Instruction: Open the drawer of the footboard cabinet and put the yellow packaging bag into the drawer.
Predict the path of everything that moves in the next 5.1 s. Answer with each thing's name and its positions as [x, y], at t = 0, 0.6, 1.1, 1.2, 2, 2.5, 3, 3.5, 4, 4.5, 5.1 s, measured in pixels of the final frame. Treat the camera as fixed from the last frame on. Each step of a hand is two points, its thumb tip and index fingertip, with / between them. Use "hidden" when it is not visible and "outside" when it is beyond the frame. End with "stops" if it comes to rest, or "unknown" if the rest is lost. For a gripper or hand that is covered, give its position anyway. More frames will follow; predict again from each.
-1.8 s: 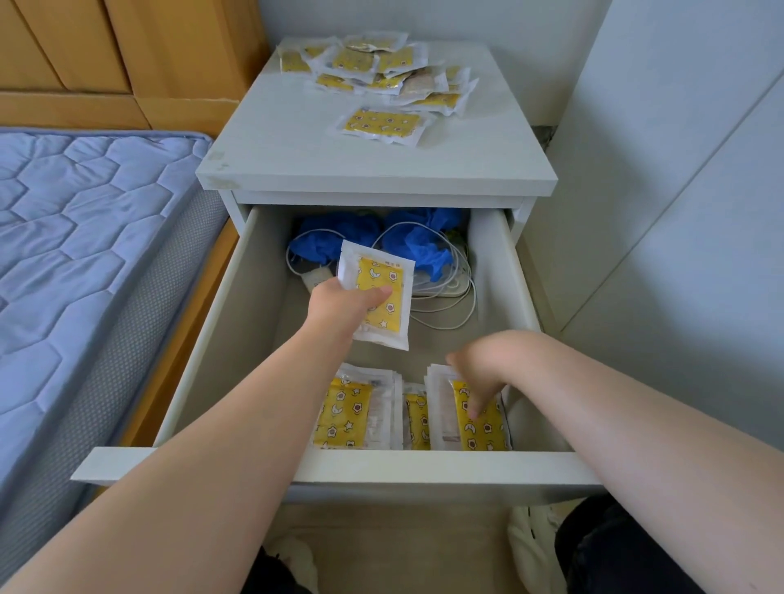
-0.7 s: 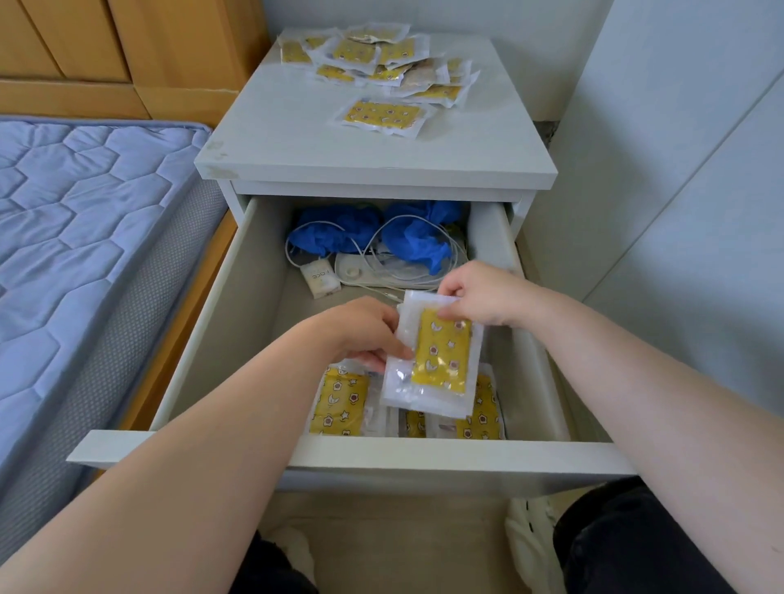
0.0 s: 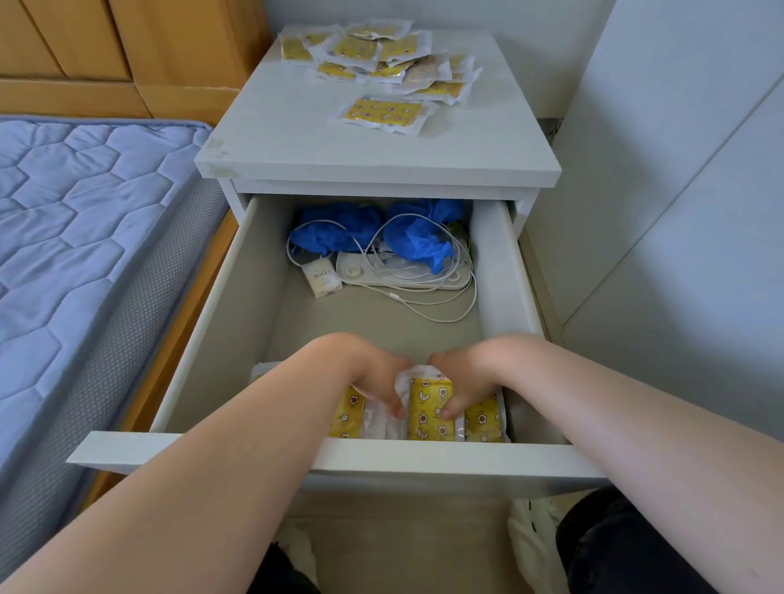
yellow patterned packet: [385, 113] [385, 113] [385, 113] [385, 113] [394, 121] [379, 117] [372, 115] [381, 118] [366, 100] [373, 93] [365, 96]
yellow packet with printed back: [442, 89] [442, 89] [442, 89] [442, 89] [442, 89] [434, 93] [436, 97] [439, 95] [433, 54] [383, 110] hidden
left hand: [408, 409]/[415, 367] [396, 355]/[399, 335] [374, 230]/[384, 218] [366, 207]/[379, 196] [392, 105]/[386, 112] [377, 105]/[370, 81] [342, 97]/[329, 83] [388, 114]/[359, 85] [364, 95]/[352, 84] [366, 87]/[348, 72] [338, 85]/[326, 60]
right hand: [436, 419]/[434, 372] [425, 356]/[419, 336] [450, 247]/[442, 239] [453, 236]/[442, 226] [452, 110]/[457, 72] [445, 104]/[454, 98] [463, 110]/[458, 87] [461, 111]/[455, 74] [477, 48]/[481, 61] [414, 101]/[387, 94] [459, 88]/[451, 79]

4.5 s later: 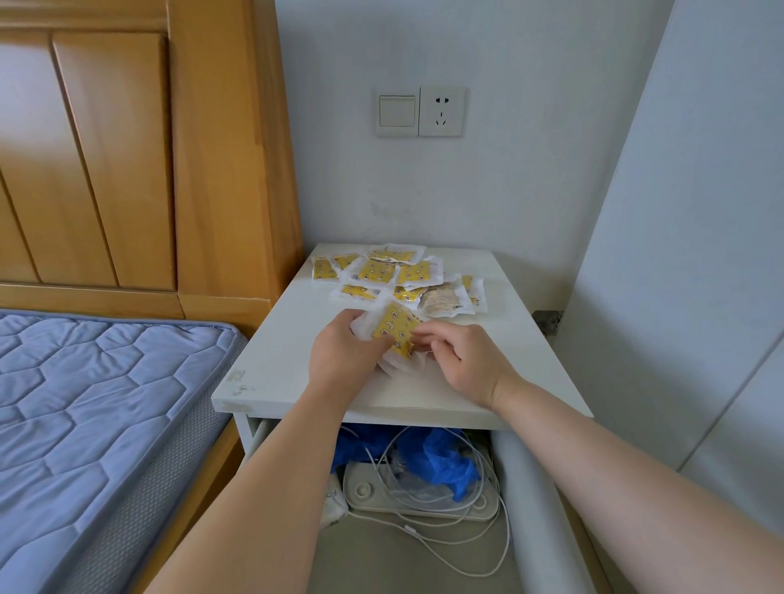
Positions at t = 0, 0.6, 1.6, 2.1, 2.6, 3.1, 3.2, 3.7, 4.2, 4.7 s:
yellow patterned packet: [394, 329] [387, 330] [367, 327] [365, 329] [365, 328] [364, 326] [364, 326] [375, 334] [391, 412] [381, 509]
packet with beige printed back: [443, 299] [439, 302] [431, 356] [431, 356] [431, 356] [446, 369] [449, 370] [428, 364] [463, 532] hidden
yellow cartoon packet: hidden hidden [444, 299] [415, 326] [420, 331] [427, 340] [432, 340] [439, 334] [488, 438] outside
left hand: [389, 327]/[372, 311] [362, 323]/[353, 301] [337, 326]/[331, 303] [338, 328]/[331, 309] [338, 328]/[330, 308] [340, 328]/[332, 307] [340, 328]/[332, 307] [360, 328]/[348, 306] [384, 417]/[383, 413] [355, 521]/[360, 521]
right hand: [434, 339]/[408, 330] [471, 312]/[463, 301] [482, 302]/[469, 297] [431, 334]/[443, 347] [419, 309]/[462, 337] [424, 342]/[448, 335] [431, 346]/[444, 342] [436, 345]/[439, 336] [465, 410]/[463, 399] [464, 540]/[456, 502]

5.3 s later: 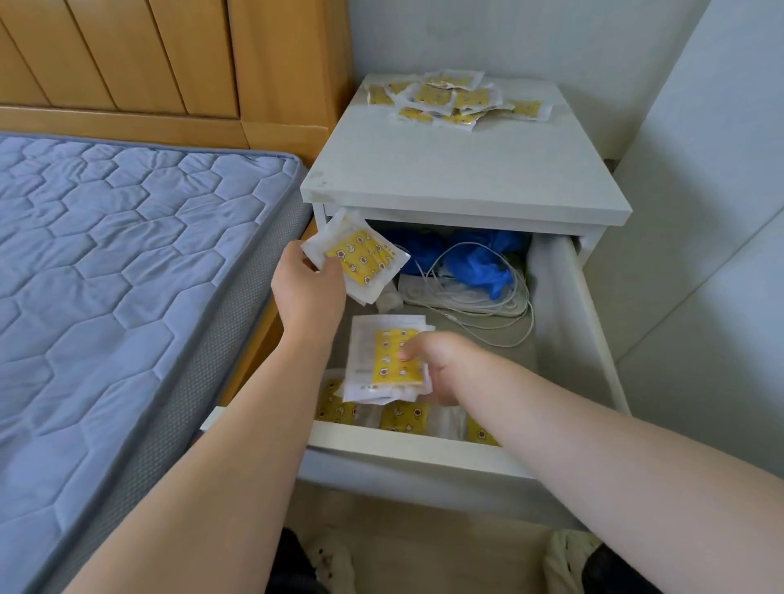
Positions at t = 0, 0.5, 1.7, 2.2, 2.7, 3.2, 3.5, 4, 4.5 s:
yellow patterned packet: [359, 256] [368, 262] [473, 394] [464, 418] [477, 423] stops
yellow cartoon packet: [391, 358] [344, 392] [384, 407] stops
left hand: [327, 256]/[325, 250] [338, 257]/[330, 245] [412, 357]/[402, 339] [419, 423]/[413, 375] [407, 441]/[418, 380] [417, 437]/[427, 383] [425, 428]/[434, 373] [432, 393]/[439, 356] [441, 320]/[447, 296]
right hand: [401, 366]/[396, 357] [350, 415]/[381, 421] [480, 375]/[489, 371] [450, 427]/[459, 377] [461, 440]/[454, 388] [467, 445]/[454, 386] [454, 429]/[449, 373] [449, 400]/[449, 353] [479, 311]/[476, 289]

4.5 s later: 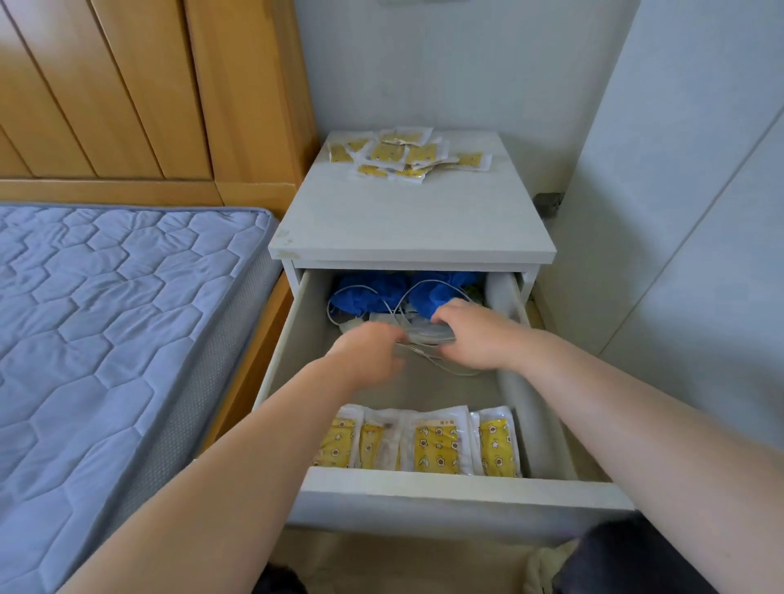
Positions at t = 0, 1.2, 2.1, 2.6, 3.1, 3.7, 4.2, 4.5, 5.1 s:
small bunch of yellow packets: hidden hidden [434, 149] [434, 149] [434, 149] [446, 161] [450, 156] [442, 162] [453, 161]
yellow cartoon packet: hidden [386, 144] [389, 158] [394, 182] stops
yellow packet with printed back: hidden [420, 146] [415, 156] [425, 183] [434, 192] stops
pile of yellow packets: [394, 156] [394, 156] [388, 165] [401, 192] [407, 200] stops
left hand: [400, 355]/[407, 332] [368, 158]/[350, 139] [390, 168]/[381, 145] [395, 192]/[384, 165] [394, 181]/[383, 150] stops
right hand: [433, 346]/[430, 325] [440, 153]/[455, 131] [407, 164]/[407, 146] [412, 191]/[411, 170] [463, 164]/[444, 133] [457, 155]/[459, 158] [489, 149]/[487, 154] [431, 146]/[453, 166] [437, 165]/[461, 157]

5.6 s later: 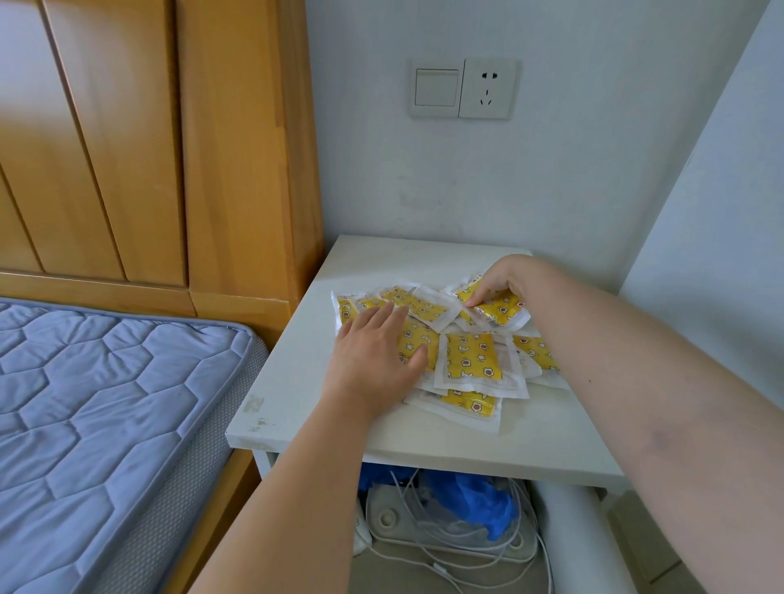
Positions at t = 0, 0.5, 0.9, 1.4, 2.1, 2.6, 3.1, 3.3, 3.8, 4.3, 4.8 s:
small bunch of yellow packets: [492, 301] [509, 270] [555, 286] [597, 359] [618, 357] [612, 353] [613, 358] [623, 391] outside outside outside
yellow cartoon packet: [418, 342] [418, 342] [418, 342] [425, 346] [406, 334] [423, 344] [432, 325] [453, 341] [558, 526] outside [361, 550]
left hand: [424, 336]/[407, 294] [423, 338]/[405, 297] [419, 338]/[402, 299] [412, 345]/[411, 330] [475, 357]/[449, 355] [426, 337]/[399, 327] [437, 316]/[410, 298] [470, 331]/[426, 302] [607, 558]/[590, 542] outside [370, 548]/[347, 519]
right hand: [466, 310]/[487, 298] [493, 264]/[514, 267] [540, 283]/[544, 274] [575, 351]/[577, 338] [594, 348]/[580, 326] [586, 349]/[576, 328] [581, 352]/[570, 333] [582, 377]/[570, 359] [666, 581]/[638, 545] outside [498, 572]/[498, 560]

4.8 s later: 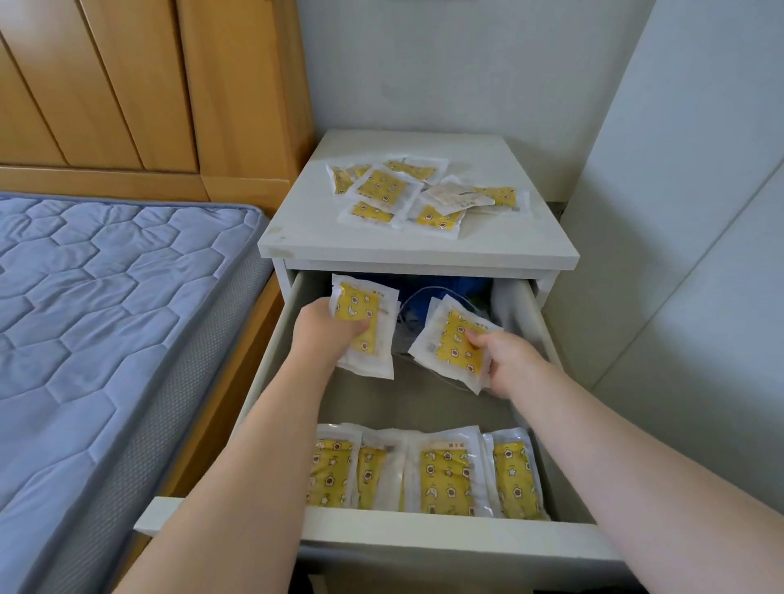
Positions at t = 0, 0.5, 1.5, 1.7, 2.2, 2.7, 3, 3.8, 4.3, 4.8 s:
small bunch of yellow packets: [458, 342] [368, 392] [344, 398] [344, 398] [347, 395] [347, 398] [341, 411] [327, 382] [341, 401] [341, 401]
yellow cartoon packet: [361, 322] [326, 308] [379, 335] [389, 338] [404, 394] [406, 392] [392, 403] stops
left hand: [367, 313]/[351, 304] [328, 305]/[317, 291] [385, 333]/[370, 317] [395, 334]/[379, 319] [344, 379]/[357, 357] [342, 416]/[354, 367] [367, 406]/[368, 359] [380, 412]/[379, 368] [393, 354]/[397, 338] [402, 229]/[409, 208]
right hand: [457, 335]/[459, 336] [384, 391]/[380, 391] [396, 328]/[395, 333] [397, 334]/[393, 331] [422, 389]/[418, 390] [413, 383]/[428, 374] [400, 396]/[420, 389] [395, 401]/[412, 365] [422, 348]/[429, 342] [491, 228]/[487, 212]

